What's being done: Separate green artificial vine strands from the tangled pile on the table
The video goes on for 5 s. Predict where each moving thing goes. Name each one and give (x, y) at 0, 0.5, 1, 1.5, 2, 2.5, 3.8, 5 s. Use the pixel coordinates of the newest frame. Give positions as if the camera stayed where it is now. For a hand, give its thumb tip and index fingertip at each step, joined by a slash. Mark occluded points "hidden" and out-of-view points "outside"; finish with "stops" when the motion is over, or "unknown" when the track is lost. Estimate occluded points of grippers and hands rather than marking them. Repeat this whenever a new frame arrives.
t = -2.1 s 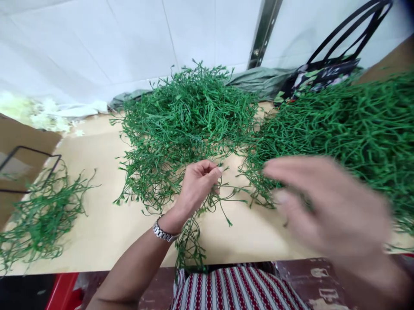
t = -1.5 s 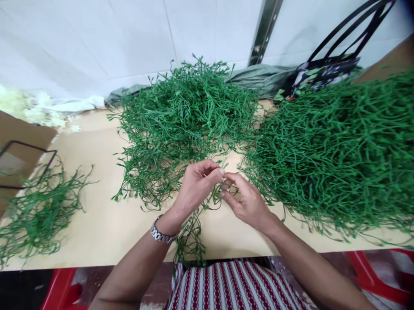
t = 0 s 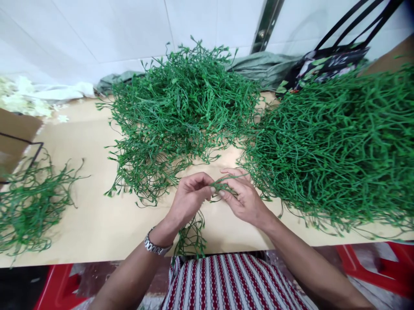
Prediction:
green artificial vine strand: (213, 191) (212, 190) (213, 194) (215, 192) (212, 200) (217, 204) (215, 189) (209, 191)
small bunch of green vine sprigs: hidden hidden hidden hidden hidden hidden (228, 185) (244, 182)
left hand: (217, 189)/(216, 190) (216, 185)/(212, 187) (221, 188)/(218, 192) (216, 190)/(216, 196) (221, 198)/(215, 198) (216, 200)/(219, 208) (220, 182)/(219, 185) (217, 179)/(210, 183)
right hand: (219, 191)/(216, 190) (213, 192)/(214, 189) (220, 188)/(214, 187) (221, 190)/(225, 199) (221, 193)/(227, 203) (223, 201)/(229, 208) (213, 188)/(216, 189) (236, 185)/(240, 191)

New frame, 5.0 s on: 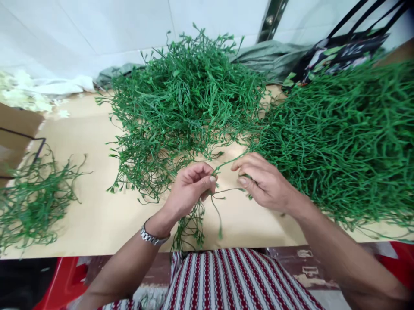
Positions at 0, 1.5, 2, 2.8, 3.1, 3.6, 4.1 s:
green artificial vine strand: (212, 188) (220, 183) (207, 212) (208, 183) (210, 183) (210, 174) (219, 171)
small bunch of green vine sprigs: (248, 179) (234, 184) (226, 214) (255, 178) (241, 180) (239, 170) (231, 181)
left hand: (220, 176)/(213, 179) (228, 173)/(225, 177) (215, 157)/(207, 161) (213, 150)/(205, 157) (213, 147)/(210, 150) (224, 193)/(222, 192) (224, 185)/(224, 187)
right hand: (240, 183)/(243, 189) (225, 188)/(225, 192) (216, 212)/(220, 215) (238, 177)/(232, 173) (221, 181)/(223, 188) (223, 171)/(223, 173) (215, 192)/(215, 181)

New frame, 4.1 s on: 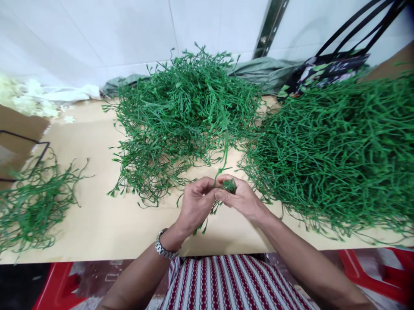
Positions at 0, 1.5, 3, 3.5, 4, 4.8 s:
green artificial vine strand: (217, 177) (215, 211) (196, 173) (207, 174) (204, 170) (196, 195)
small bunch of green vine sprigs: (229, 186) (226, 207) outside hidden hidden hidden
left hand: (222, 189)/(222, 192) (215, 211)/(207, 220) (204, 186)/(199, 198) (217, 192)/(209, 199) (219, 174)/(220, 178) (184, 232)/(191, 217)
right hand: (213, 196)/(214, 186) (217, 213)/(219, 219) outside (360, 113)/(396, 65) (278, 169)/(268, 164) (211, 198)/(211, 199)

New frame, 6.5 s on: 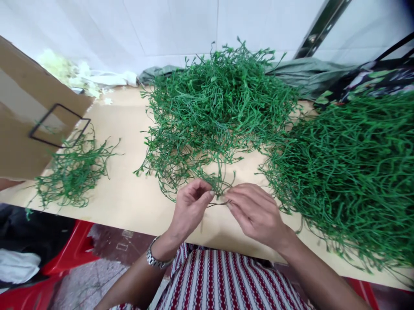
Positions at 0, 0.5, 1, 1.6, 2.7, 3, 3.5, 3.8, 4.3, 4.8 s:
green artificial vine strand: (219, 189) (218, 188) (219, 192) (224, 191) (228, 191) (230, 196) (233, 197) (231, 202) (239, 240) (226, 189)
left hand: (215, 192)/(212, 195) (217, 191)/(214, 193) (219, 194)/(217, 197) (214, 194)/(217, 200) (221, 194)/(222, 200) (222, 198)/(224, 203) (226, 196)/(229, 200) (227, 200)/(229, 205) (217, 234)/(226, 252) (227, 180)/(223, 184)
right hand: (231, 204)/(224, 198) (227, 204)/(215, 199) (226, 206)/(220, 206) (256, 193)/(253, 157) (239, 190)/(235, 177) (238, 217)/(234, 166) (225, 206)/(218, 191) (232, 200)/(233, 205) (239, 233)/(244, 240) (251, 189)/(243, 182)

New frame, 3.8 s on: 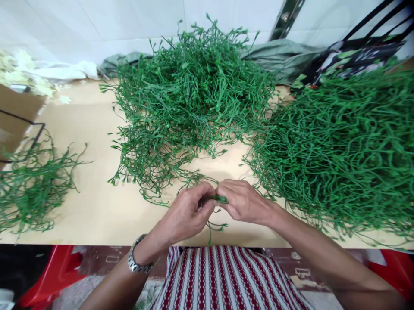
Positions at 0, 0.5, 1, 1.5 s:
green artificial vine strand: (216, 201) (225, 241) (208, 189) (209, 184)
left hand: (212, 199)/(213, 205) (202, 240)/(212, 258) (209, 179)/(205, 184) (216, 176)/(213, 178)
right hand: (217, 198)/(219, 203) (226, 233)/(232, 238) (234, 185)/(226, 179) (204, 195)/(206, 189)

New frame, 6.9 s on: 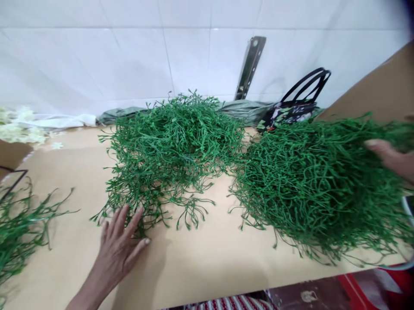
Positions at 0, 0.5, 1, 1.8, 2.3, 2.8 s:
green artificial vine strand: hidden hidden hidden (152, 148) (140, 166) (194, 232)
left hand: (145, 232)/(145, 209) (169, 232)/(169, 211) (150, 217)/(153, 206) (161, 223)/(159, 201) (157, 224)/(157, 205) (155, 253)/(162, 236)

